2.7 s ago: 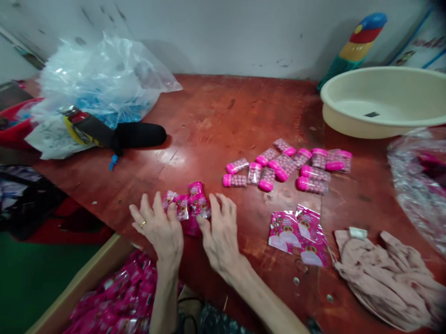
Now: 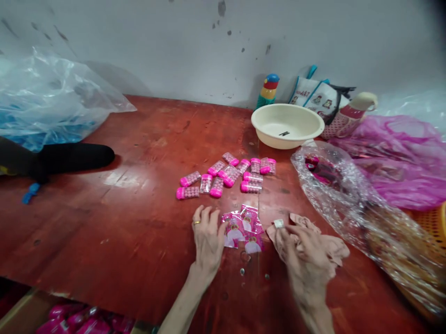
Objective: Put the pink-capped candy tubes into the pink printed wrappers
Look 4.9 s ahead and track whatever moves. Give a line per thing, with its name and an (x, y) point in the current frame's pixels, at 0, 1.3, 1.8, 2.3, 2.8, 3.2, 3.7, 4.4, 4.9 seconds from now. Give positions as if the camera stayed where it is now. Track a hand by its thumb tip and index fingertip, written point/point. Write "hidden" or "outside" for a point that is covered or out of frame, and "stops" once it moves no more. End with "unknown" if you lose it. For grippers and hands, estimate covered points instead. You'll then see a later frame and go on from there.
pink printed wrapper: (233, 228) (227, 228) (225, 233) (225, 234) (223, 238) (221, 246) (197, 257) (169, 253) (183, 251)
pink-capped candy tube: (188, 193) (188, 193) (188, 193) (188, 193) (188, 193) (188, 193) (188, 193) (208, 231) (207, 243)
left hand: (223, 221)/(221, 212) (224, 217)/(229, 220) (226, 226)/(224, 231) (216, 218)/(214, 234) (216, 228)/(219, 226) (215, 234)/(218, 230) (196, 247)/(193, 243) (163, 245)/(160, 238) (178, 240)/(176, 234)
right hand: (287, 233)/(286, 228) (230, 235)/(233, 215) (228, 233)/(226, 235) (233, 227)/(227, 231) (236, 226)/(234, 242) (231, 228)/(230, 245) (206, 230)/(210, 254) (200, 235)/(209, 234) (200, 250)/(201, 239)

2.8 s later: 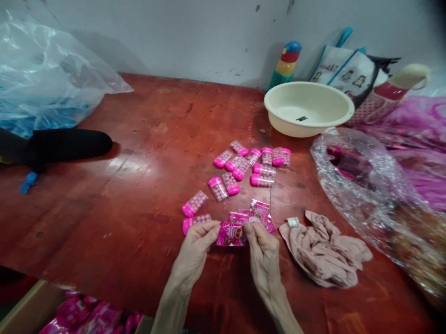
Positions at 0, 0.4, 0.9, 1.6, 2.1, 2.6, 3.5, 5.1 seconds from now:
pink printed wrapper: (231, 235) (228, 242) (203, 253) (171, 249) (187, 247) (193, 231) (195, 217) (196, 214)
pink-capped candy tube: (197, 223) (197, 223) (197, 223) (212, 230) (214, 243) (220, 232) (215, 239) (207, 236)
left hand: (225, 228)/(228, 226) (223, 234)/(227, 230) (203, 248)/(200, 243) (166, 245)/(163, 239) (182, 239)/(181, 234) (157, 228)/(190, 215) (203, 221)/(202, 210) (198, 217)/(214, 216)
right hand: (247, 226)/(245, 243) (242, 228)/(240, 245) (214, 231)/(219, 257) (208, 236)/(217, 234) (208, 255)/(208, 241) (211, 242)/(211, 226) (205, 245)/(205, 243) (203, 243)/(198, 239)

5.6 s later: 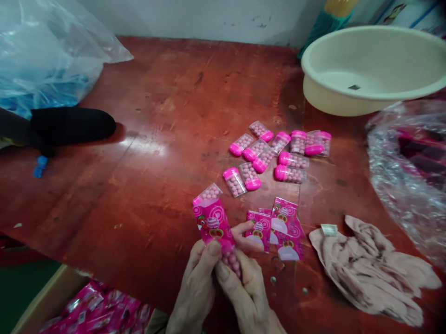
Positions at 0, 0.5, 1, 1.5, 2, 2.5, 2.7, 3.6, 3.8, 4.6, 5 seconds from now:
pink printed wrapper: (213, 224) (222, 223) (233, 216) (257, 226) (262, 230) (256, 216) (258, 216) (272, 223) (269, 216) (266, 211) (248, 204)
pink-capped candy tube: (226, 245) (229, 245) (232, 246) (231, 243) (239, 242) (236, 234) (236, 233) (252, 237) (261, 246) (258, 242) (250, 231)
left hand: (222, 238)/(242, 242) (222, 234)/(238, 232) (230, 235)/(240, 235) (239, 253)/(246, 249) (249, 249)/(252, 249) (244, 240)/(241, 225) (240, 237)/(240, 222) (259, 246)/(257, 224) (248, 237)/(260, 226) (248, 229)/(252, 240) (235, 224)/(239, 233)

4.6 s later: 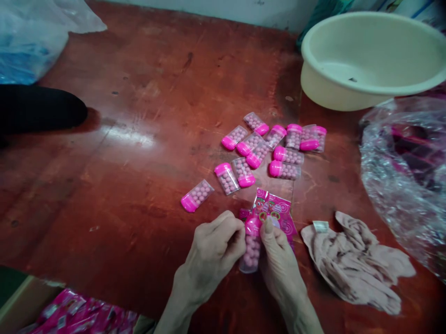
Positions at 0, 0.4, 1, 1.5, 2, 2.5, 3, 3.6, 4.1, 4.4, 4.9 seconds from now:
pink printed wrapper: (261, 211) (242, 203) (249, 200) (241, 204) (240, 203) (242, 201) (230, 205) (213, 221) (215, 220) (215, 223) (219, 221)
pink-capped candy tube: (251, 244) (243, 233) (249, 229) (243, 237) (242, 235) (246, 229) (243, 237) (233, 258) (224, 258) (227, 259) (230, 259)
left hand: (241, 231)/(245, 242) (227, 225)/(232, 234) (234, 225)/(243, 216) (229, 230)/(246, 228) (226, 225)/(234, 229) (229, 219)/(232, 233) (224, 214)/(233, 210) (215, 232)/(228, 227) (207, 239)/(210, 231) (214, 240)/(216, 241) (192, 220)/(192, 197)
right hand: (262, 222)/(252, 241) (238, 233)/(231, 251) (245, 229)/(238, 242) (242, 235)/(238, 252) (241, 232)/(238, 246) (241, 229)/(237, 246) (237, 242)/(234, 249) (224, 261)/(219, 259) (221, 254)/(218, 270) (223, 257)/(226, 276) (230, 249)/(228, 265)

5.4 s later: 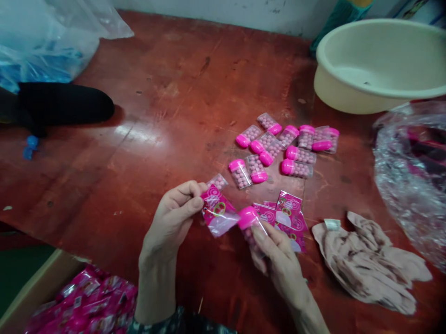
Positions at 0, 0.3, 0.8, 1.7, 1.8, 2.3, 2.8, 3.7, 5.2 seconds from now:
pink printed wrapper: (219, 211) (232, 206) (236, 207) (234, 222) (234, 222) (219, 220) (196, 217) (212, 222) (227, 208)
pink-capped candy tube: (253, 230) (252, 227) (240, 244) (240, 244) (240, 244) (240, 244) (240, 244) (240, 235) (244, 231)
left hand: (213, 203)/(206, 210) (221, 201)/(214, 205) (223, 212)/(220, 216) (231, 213)/(238, 213) (226, 208)/(232, 208) (214, 211)/(221, 209) (191, 209)/(197, 205) (203, 211)/(209, 211) (237, 221)/(232, 216)
right hand: (250, 230)/(251, 248) (248, 227)/(248, 245) (252, 224)/(252, 218) (251, 220)/(250, 227) (253, 220)/(256, 232) (238, 220)/(238, 211) (249, 227)/(244, 208) (217, 250)/(230, 217) (231, 241)/(250, 200)

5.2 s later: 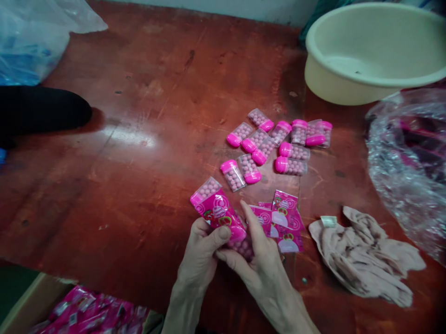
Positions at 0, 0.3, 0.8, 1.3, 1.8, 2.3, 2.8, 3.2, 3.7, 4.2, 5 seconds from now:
pink printed wrapper: (220, 215) (215, 211) (214, 204) (219, 205) (215, 204) (227, 200) (231, 200) (230, 202) (233, 200) (234, 199) (231, 202)
pink-capped candy tube: (239, 239) (237, 231) (236, 229) (234, 232) (232, 232) (236, 230) (236, 230) (236, 232) (238, 232) (241, 231) (238, 235)
left hand: (231, 229)/(226, 223) (227, 223)/(228, 218) (229, 218)/(235, 213) (232, 222)/(241, 210) (231, 224)/(241, 221) (221, 221)/(232, 210) (218, 227)/(228, 220) (216, 233)/(227, 223) (218, 220)/(221, 236) (218, 213)/(228, 209) (228, 234)/(236, 219)
right hand: (226, 250)/(244, 204) (229, 239)/(247, 200) (232, 237)/(229, 223) (235, 240)/(230, 229) (231, 246)/(230, 228) (231, 233)/(231, 248) (232, 233)/(228, 246) (231, 239)/(227, 251) (232, 235)/(228, 247) (237, 233)/(234, 247) (237, 245)/(229, 237)

